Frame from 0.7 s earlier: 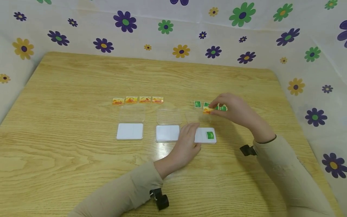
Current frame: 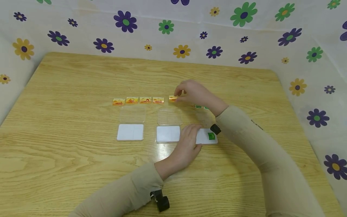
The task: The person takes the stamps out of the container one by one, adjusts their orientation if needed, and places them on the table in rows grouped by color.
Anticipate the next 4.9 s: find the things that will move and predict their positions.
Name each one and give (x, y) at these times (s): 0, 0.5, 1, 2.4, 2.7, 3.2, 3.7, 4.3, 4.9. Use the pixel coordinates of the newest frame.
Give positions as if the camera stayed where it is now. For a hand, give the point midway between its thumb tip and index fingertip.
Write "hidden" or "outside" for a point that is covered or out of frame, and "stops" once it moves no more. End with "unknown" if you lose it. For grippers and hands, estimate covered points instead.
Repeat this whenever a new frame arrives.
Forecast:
green square stamp: (211, 136) (211, 136) (211, 136) (211, 136) (211, 136) (212, 135) (231, 110) stops
right hand: (177, 100) (172, 100) (175, 100) (210, 134) (210, 137) (212, 135) (228, 112) (231, 111) unknown

